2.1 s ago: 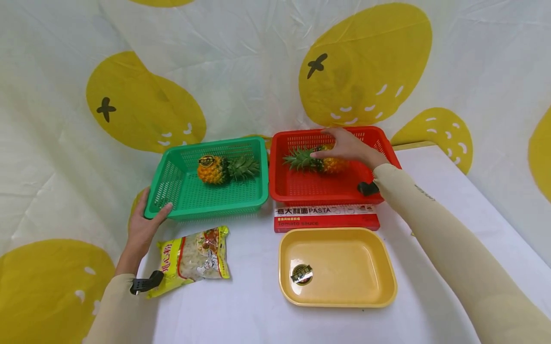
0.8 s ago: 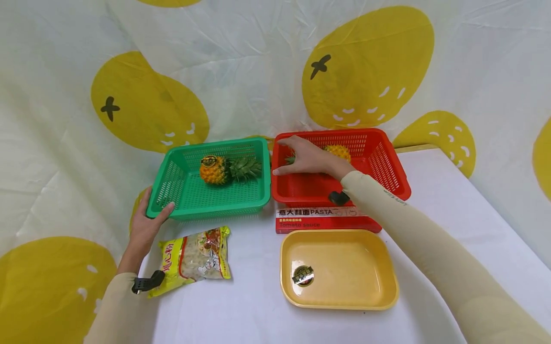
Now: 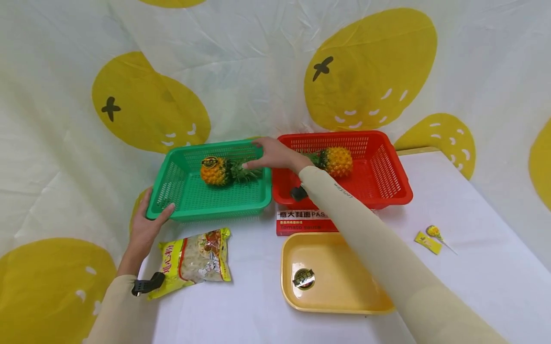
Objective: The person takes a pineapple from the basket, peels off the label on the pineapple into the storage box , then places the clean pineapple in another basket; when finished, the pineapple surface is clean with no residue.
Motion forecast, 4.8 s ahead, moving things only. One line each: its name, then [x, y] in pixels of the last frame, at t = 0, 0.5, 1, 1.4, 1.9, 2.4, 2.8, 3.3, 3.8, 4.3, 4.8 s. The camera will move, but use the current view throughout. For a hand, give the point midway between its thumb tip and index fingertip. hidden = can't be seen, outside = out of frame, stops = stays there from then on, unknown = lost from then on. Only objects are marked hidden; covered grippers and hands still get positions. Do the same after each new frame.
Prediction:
right hand: [251, 153] [237, 155] [239, 156] [237, 161] [236, 163] [236, 168] [237, 171] [238, 169] [238, 170] [237, 172] [234, 172]

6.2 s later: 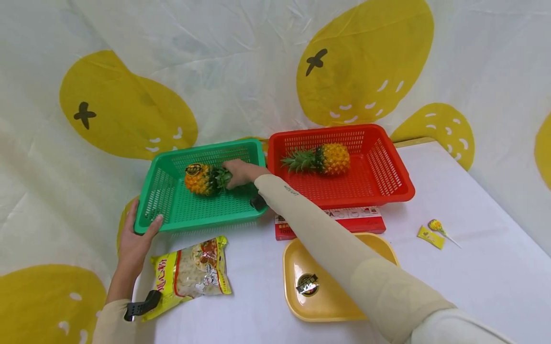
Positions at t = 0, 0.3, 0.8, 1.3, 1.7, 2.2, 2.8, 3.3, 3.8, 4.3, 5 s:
small pineapple: [208, 179] [203, 176] [197, 173] [196, 176] [196, 186] [198, 203] [205, 238] [217, 261] [232, 278] [234, 280] [243, 281]
right hand: [227, 176] [225, 173] [222, 171] [221, 174] [223, 182] [226, 197] [233, 223] [243, 243] [252, 256] [251, 259] [255, 260]

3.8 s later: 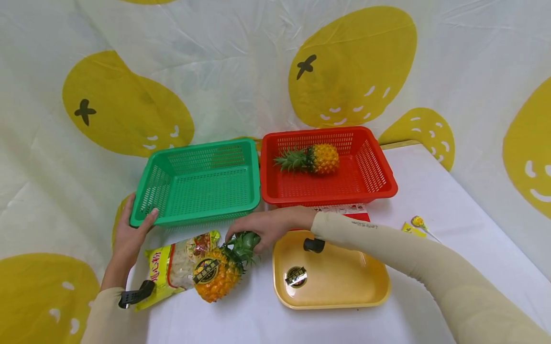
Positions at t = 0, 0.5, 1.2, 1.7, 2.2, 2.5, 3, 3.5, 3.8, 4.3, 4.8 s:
small pineapple: [224, 268] [226, 269] [235, 271] [239, 273] stops
left hand: [145, 203] [145, 203] [145, 202] [143, 203] [134, 222] [168, 236] [227, 268] [237, 282] stops

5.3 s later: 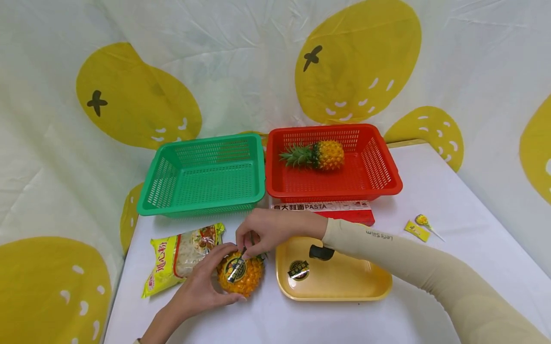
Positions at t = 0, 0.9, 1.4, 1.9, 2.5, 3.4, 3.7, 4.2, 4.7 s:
round black and gold label: [235, 269] [233, 269] [233, 268] [233, 272] [268, 251] [295, 259] stops
right hand: [248, 257] [245, 262] [244, 263] [245, 264] [277, 246] [304, 252] [302, 250] [295, 252] [258, 250]

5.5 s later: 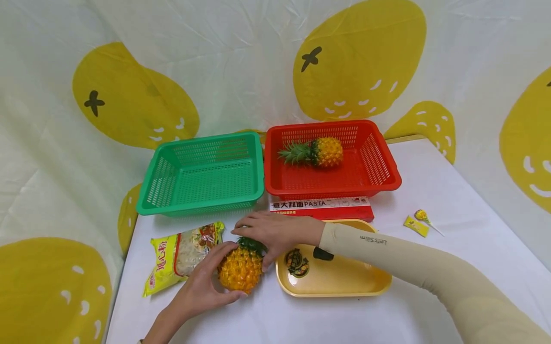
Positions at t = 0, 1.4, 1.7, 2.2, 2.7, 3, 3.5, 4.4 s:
small pineapple: [243, 264] [242, 264] [242, 265] [242, 265] [242, 265] [242, 265] [239, 261] [243, 226]
left hand: [247, 270] [204, 226] [169, 202] [154, 200] stops
right hand: [251, 253] [253, 261] [252, 261] [252, 262] [252, 261] [252, 261] [249, 257] [254, 220]

